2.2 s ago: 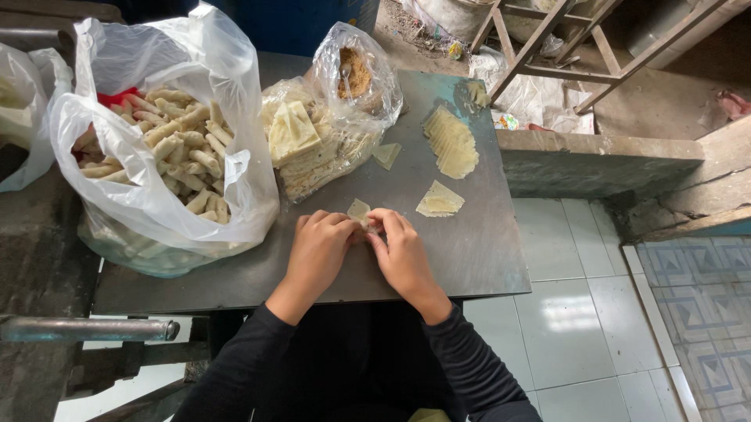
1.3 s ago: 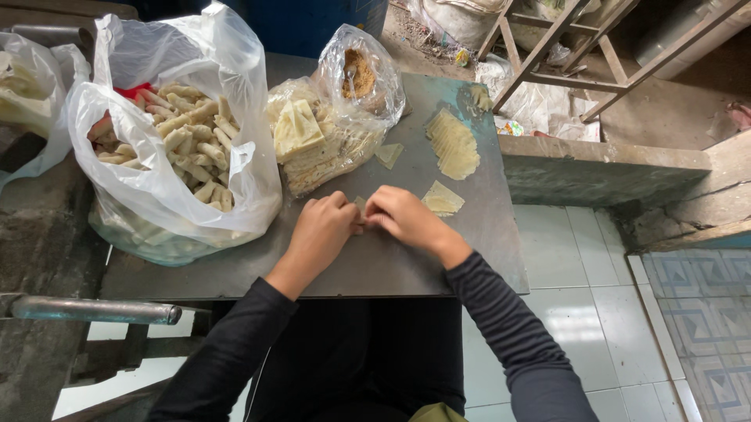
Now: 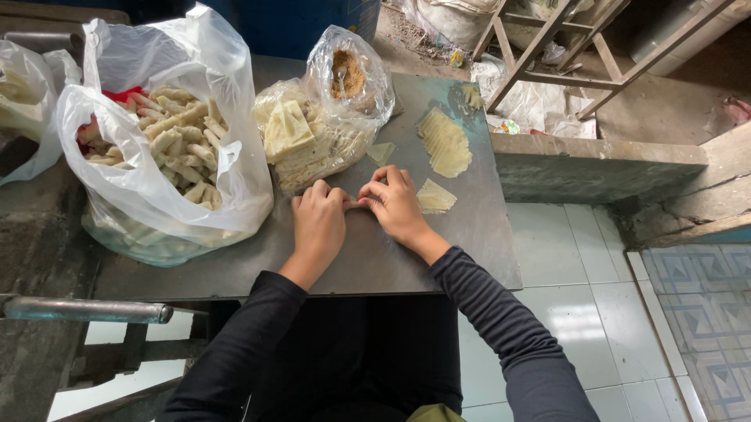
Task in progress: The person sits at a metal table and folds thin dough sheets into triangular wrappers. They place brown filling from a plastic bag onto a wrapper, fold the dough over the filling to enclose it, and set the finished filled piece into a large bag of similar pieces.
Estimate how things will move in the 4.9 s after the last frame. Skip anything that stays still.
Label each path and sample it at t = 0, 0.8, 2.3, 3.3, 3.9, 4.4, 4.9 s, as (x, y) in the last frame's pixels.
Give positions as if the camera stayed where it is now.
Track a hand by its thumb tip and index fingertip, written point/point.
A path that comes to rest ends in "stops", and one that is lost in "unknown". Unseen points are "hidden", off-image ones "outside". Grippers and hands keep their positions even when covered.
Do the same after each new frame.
clear plastic spoon: hidden hidden (348, 71) (450, 169) (450, 201) (457, 204) (474, 156)
left hand: (347, 204)/(346, 204) (355, 196)/(344, 195) (417, 205)/(414, 202) (404, 215)/(398, 214) (409, 208)/(403, 199) (415, 199)/(412, 195) (418, 205)/(418, 197)
right hand: (361, 202)/(363, 197) (426, 217)/(429, 204) (354, 56)/(353, 61) (488, 164)/(476, 167) (480, 198)/(468, 199) (493, 204)/(486, 205) (507, 156)/(496, 155)

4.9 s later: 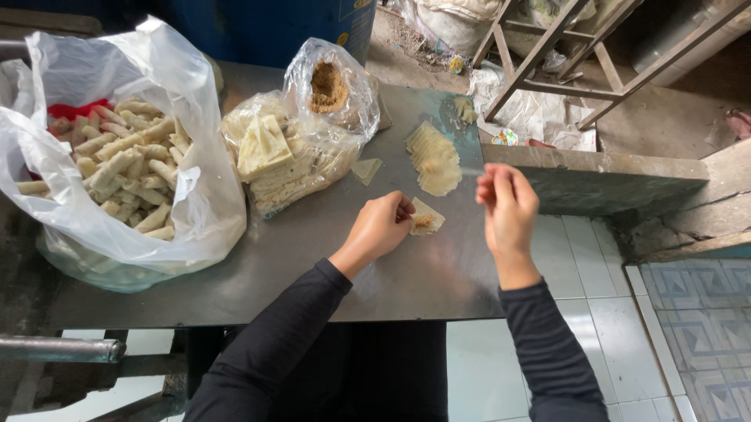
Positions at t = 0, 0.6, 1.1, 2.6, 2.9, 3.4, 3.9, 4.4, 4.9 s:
pale dough wrapper: (425, 219) (428, 218) (422, 217) (413, 211) (411, 207) (413, 203) (411, 197) (412, 194) (118, 121)
clear plastic spoon: (465, 172) (326, 94) stops
left hand: (407, 220)/(408, 211) (411, 221)/(412, 212) (411, 222)/(412, 212) (407, 224)/(398, 219) (412, 211)/(399, 210) (405, 202)/(400, 204) (401, 195)/(397, 193) (415, 194)/(408, 184) (138, 147)/(113, 143)
right hand: (501, 172)/(489, 170) (440, 132)/(440, 129) (439, 215)/(441, 212) (422, 216)/(422, 210) (415, 207)/(424, 203) (417, 201)/(423, 198) (417, 196)/(420, 191) (435, 181)/(443, 171) (442, 168)/(443, 168)

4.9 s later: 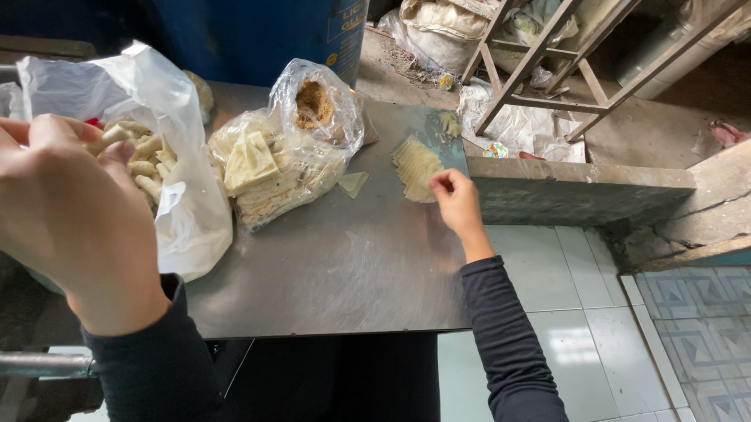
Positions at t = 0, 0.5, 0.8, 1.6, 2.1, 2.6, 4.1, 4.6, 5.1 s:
pale dough wrapper: hidden (394, 189) (382, 232) (383, 236) (381, 234) (380, 236) (379, 234) (381, 235) (375, 232)
clear plastic spoon: (311, 111) (311, 111) (311, 111) (323, 101) (347, 113) (372, 116) (361, 121) (315, 111) (315, 111)
left hand: (128, 165)/(103, 161) (357, 196)/(357, 195) (366, 231)/(353, 210) (367, 237)/(367, 219) (364, 234)/(362, 216) (362, 234)/(358, 216) (358, 229)/(361, 213) (368, 234)/(368, 227) (365, 256)/(363, 245)
right hand: (431, 180)/(433, 181) (403, 189)/(402, 188) (395, 178)/(393, 174) (336, 96)/(336, 99) (372, 101)/(361, 109) (414, 112)/(403, 116) (397, 137)/(386, 123) (399, 242)/(402, 232) (387, 242)/(388, 229)

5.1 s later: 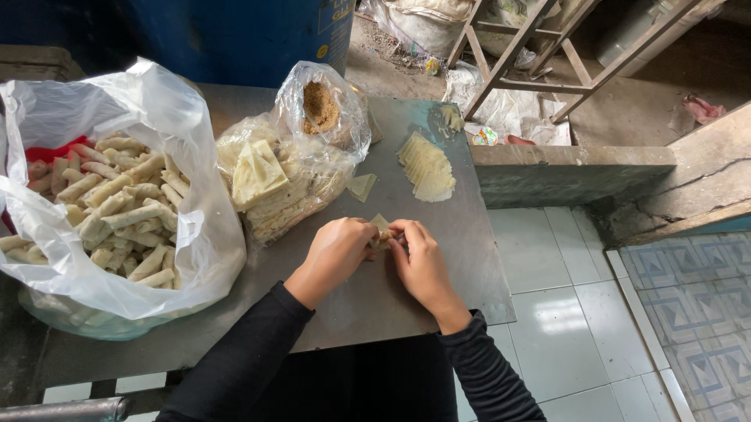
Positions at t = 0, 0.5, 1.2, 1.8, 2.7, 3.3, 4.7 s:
pale dough wrapper: (380, 231) (382, 225) (380, 218) (376, 214) (380, 204) (62, 169) hidden
pale dough wrapper: hidden hidden hidden hidden hidden (420, 182) (394, 231)
small triangular dough scrap: (361, 186) (361, 186) (361, 186) (361, 186) (361, 186) (361, 186) (397, 182)
left hand: (371, 255)/(369, 244) (375, 230)/(371, 232) (367, 226)/(369, 223) (371, 213)/(365, 213) (381, 192)/(372, 190) (109, 191)/(76, 181) (388, 194)/(380, 196)
right hand: (393, 240)/(393, 227) (387, 238)/(382, 230) (384, 224)/(387, 221) (381, 213)/(388, 211) (411, 172)/(416, 170) (424, 177)/(427, 176) (397, 185)/(396, 165)

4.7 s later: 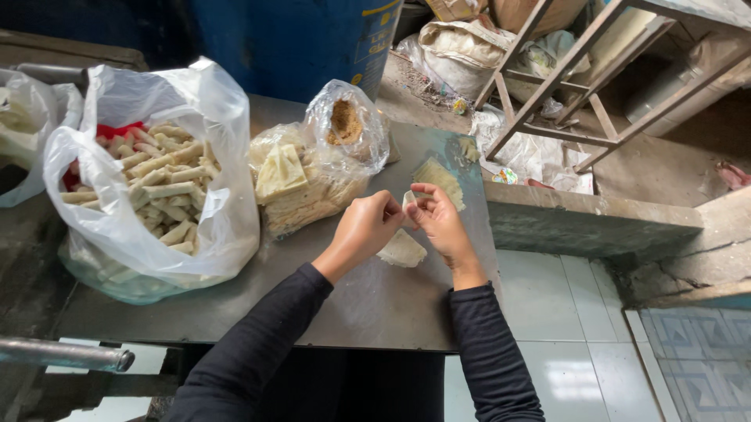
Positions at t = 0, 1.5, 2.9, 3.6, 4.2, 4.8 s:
pale dough wrapper: (401, 250) (397, 253) (401, 263) (405, 265) (406, 261) (405, 256)
clear plastic spoon: (343, 128) (343, 128) hidden (361, 116) (376, 124) (432, 236)
small triangular dough scrap: (410, 203) (398, 241) hidden hidden hidden hidden
left hand: (400, 213)/(392, 215) (392, 235)/(389, 225) (394, 269)/(379, 255) (405, 264)/(393, 252) (396, 262)/(392, 248) (388, 256)/(383, 242)
right hand: (410, 207)/(412, 188) (406, 235)/(403, 235) (345, 140)/(341, 130) (366, 108)/(366, 112) (398, 113)/(388, 121) (468, 227)/(458, 231)

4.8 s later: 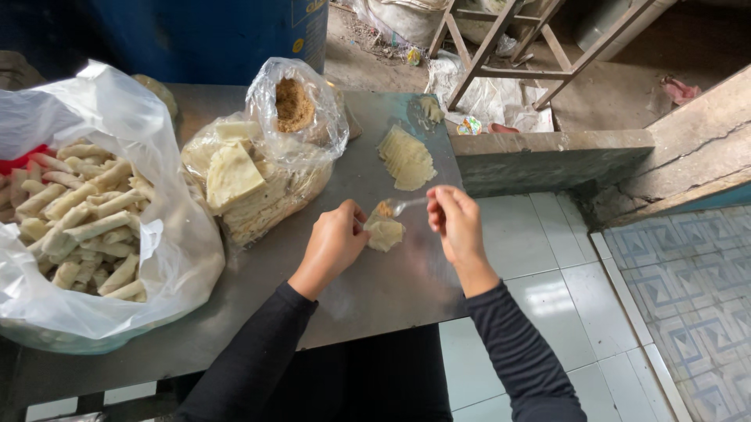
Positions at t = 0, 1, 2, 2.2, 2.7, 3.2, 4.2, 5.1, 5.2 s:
pale dough wrapper: (384, 231) (381, 230) (388, 231) (386, 231) (382, 228) (380, 225) (377, 220) (372, 214) (373, 216)
clear plastic spoon: (407, 205) (411, 228) (284, 115) stops
left hand: (366, 233)/(359, 220) (354, 222)/(361, 215) (376, 234)/(374, 222) (374, 234)/(372, 224) (379, 254)/(376, 240) (372, 241)/(373, 242) (369, 230)/(367, 227) (366, 215)/(366, 213) (367, 219)/(365, 215)
right hand: (442, 190)/(431, 195) (443, 235)/(435, 233) (406, 229)/(408, 223) (404, 228)/(407, 225) (397, 242)/(389, 225) (394, 242)/(387, 230) (388, 228)/(390, 224) (378, 211)/(381, 206) (380, 216)/(382, 210)

